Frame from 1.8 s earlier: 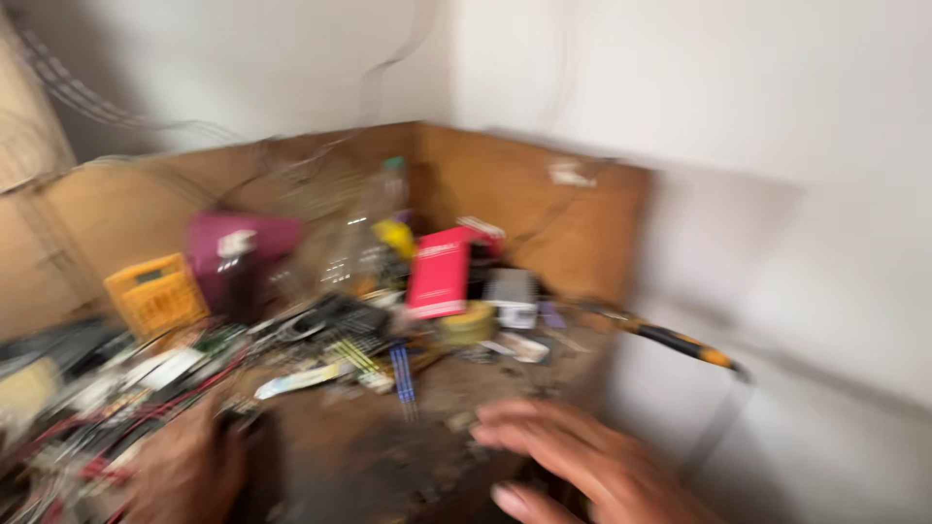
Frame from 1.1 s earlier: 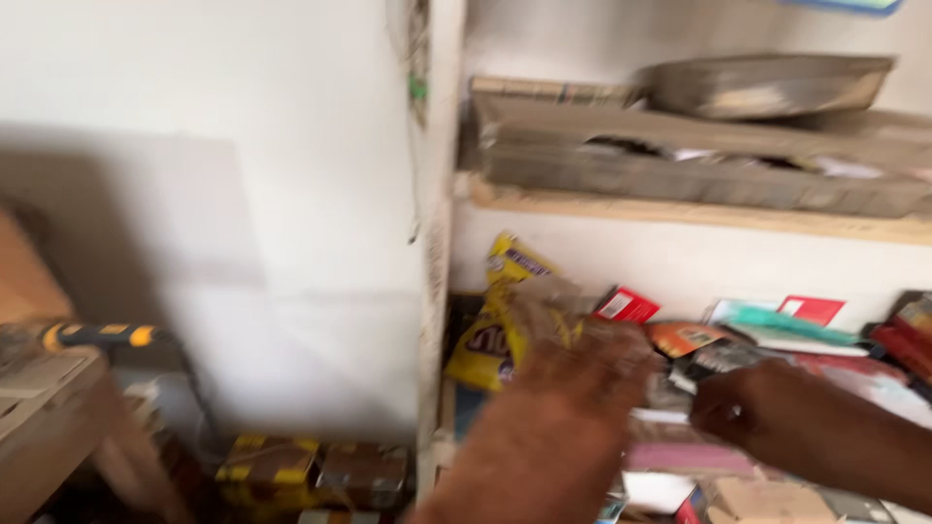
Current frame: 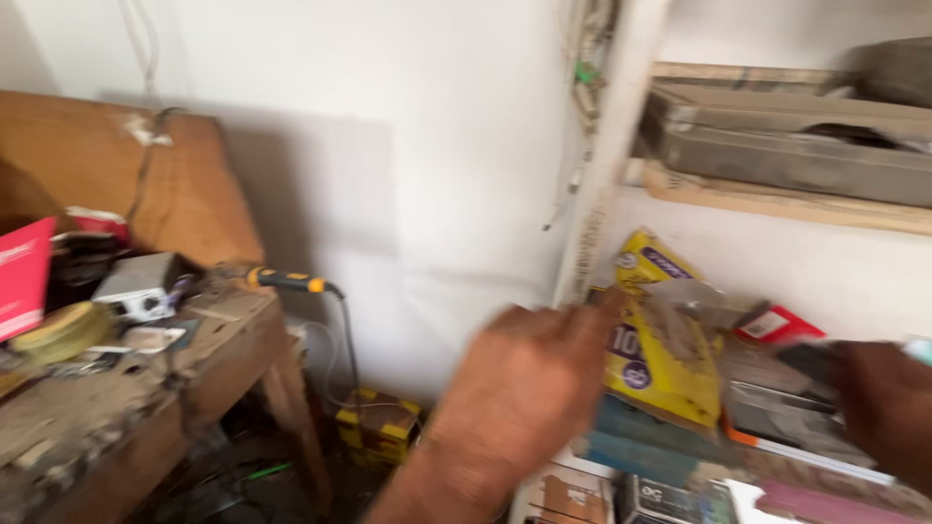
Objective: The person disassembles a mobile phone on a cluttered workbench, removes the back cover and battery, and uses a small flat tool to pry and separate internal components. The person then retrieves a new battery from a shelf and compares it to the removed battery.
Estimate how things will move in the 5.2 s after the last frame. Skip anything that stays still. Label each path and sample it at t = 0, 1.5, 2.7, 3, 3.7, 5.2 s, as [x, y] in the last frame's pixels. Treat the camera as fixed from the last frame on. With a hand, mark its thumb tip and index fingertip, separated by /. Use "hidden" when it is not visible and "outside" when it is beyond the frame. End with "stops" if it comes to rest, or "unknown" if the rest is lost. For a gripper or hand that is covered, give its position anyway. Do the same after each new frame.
black phone battery: [810, 361] outside outside outside outside outside
clear plastic battery pouch: [805, 361] outside outside outside outside outside
left hand: [592, 351]/[609, 298] outside outside outside outside outside
right hand: [734, 413]/[726, 398] [17, 330]/[16, 390] outside outside outside outside

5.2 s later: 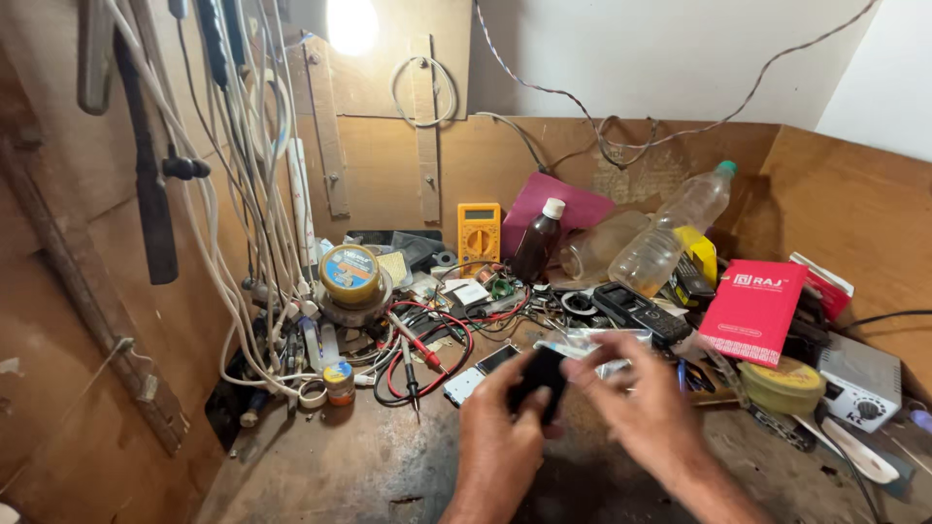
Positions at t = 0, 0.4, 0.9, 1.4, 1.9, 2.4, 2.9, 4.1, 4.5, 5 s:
black phone battery: [539, 381] [576, 360] [594, 355] [598, 350] [577, 347] [538, 331] [513, 340] [508, 343] stops
phone circuit board with screen and white keypad: [479, 374] [479, 374] [508, 359] [507, 325] [499, 324] [496, 328] [491, 331] [490, 342] stops
left hand: [545, 392]/[533, 349] [487, 363]/[482, 329] [499, 378]/[494, 372] [490, 313]/[511, 313] [476, 315]/[508, 318] [477, 319]/[497, 320] [479, 320]/[500, 320] [485, 323]/[510, 323] stops
right hand: [579, 371]/[592, 353] [592, 355]/[586, 363] [616, 354]/[610, 355] [608, 360]/[608, 350] [575, 346]/[571, 342] [546, 329]/[538, 299] [521, 315]/[520, 307] [506, 372]/[504, 321] [501, 375]/[501, 322] [490, 370]/[502, 324]

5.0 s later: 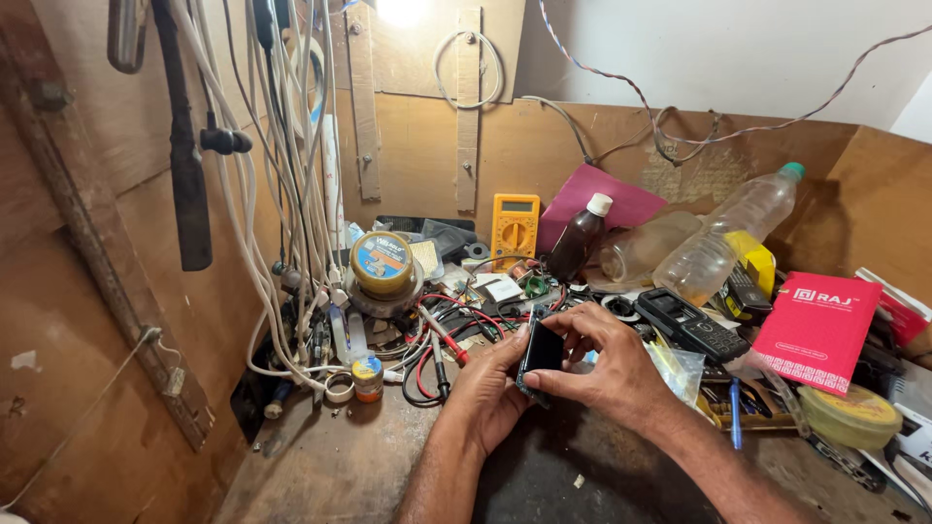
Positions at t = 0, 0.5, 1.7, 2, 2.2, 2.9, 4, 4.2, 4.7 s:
phone circuit board with screen and white keypad: [530, 357] [567, 330] [585, 331] stops
left hand: [519, 327]/[545, 334] [504, 314]/[533, 326] [581, 307]/[592, 302] [581, 308]/[592, 301] stops
right hand: [530, 383]/[542, 333] [605, 312]/[578, 312] [628, 310]/[588, 313] [626, 309]/[588, 312] [625, 309]/[588, 311] [623, 308]/[584, 312] stops

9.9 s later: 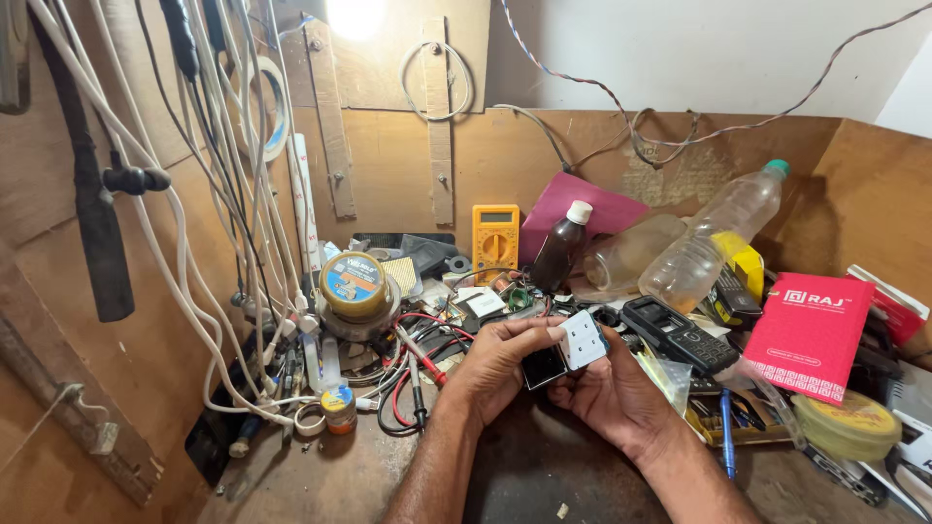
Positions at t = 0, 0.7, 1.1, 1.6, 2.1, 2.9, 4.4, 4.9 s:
left hand: [554, 331]/[565, 324] [554, 330]/[566, 326] [555, 332]/[567, 325] [554, 332]/[566, 325] [554, 332]/[566, 325] [556, 333]/[569, 324] [554, 331]/[567, 327] [518, 297]/[538, 290]

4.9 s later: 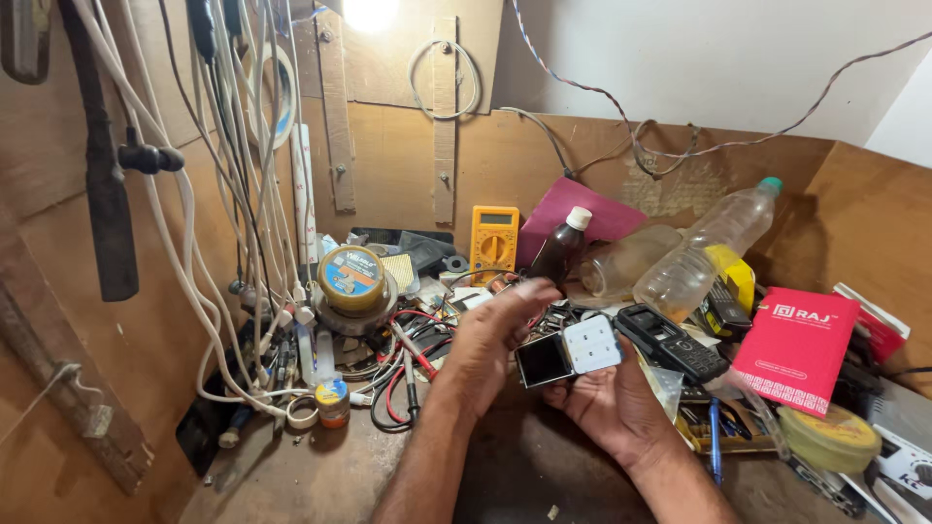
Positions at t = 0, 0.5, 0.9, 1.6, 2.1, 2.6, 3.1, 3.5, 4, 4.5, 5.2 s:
black phone battery: hidden hidden hidden hidden hidden hidden hidden [577, 366] [580, 374] [584, 372] [606, 371]
phone circuit board with screen and white keypad: [568, 352] [602, 342] [620, 339] [622, 341] [618, 334] [607, 343] [592, 339] [549, 304] [516, 363] [510, 364] [501, 412]
left hand: [525, 298]/[544, 291] [523, 299]/[530, 288] [600, 378]/[576, 308] [585, 370]/[572, 295] [593, 361]/[579, 286] [583, 373]/[574, 307] [581, 367]/[574, 309] [548, 326]/[542, 297] [518, 366]/[531, 355] [511, 369]/[526, 357] [495, 397]/[479, 389]
right hand: [620, 334]/[571, 322] [651, 326]/[600, 317] [668, 328]/[617, 315] [676, 331]/[613, 317] [680, 330]/[604, 325] [666, 337]/[605, 324] [639, 331]/[584, 327] [594, 341]/[562, 344] [588, 348]/[566, 352] [575, 356]/[572, 350] [583, 363]/[596, 355]

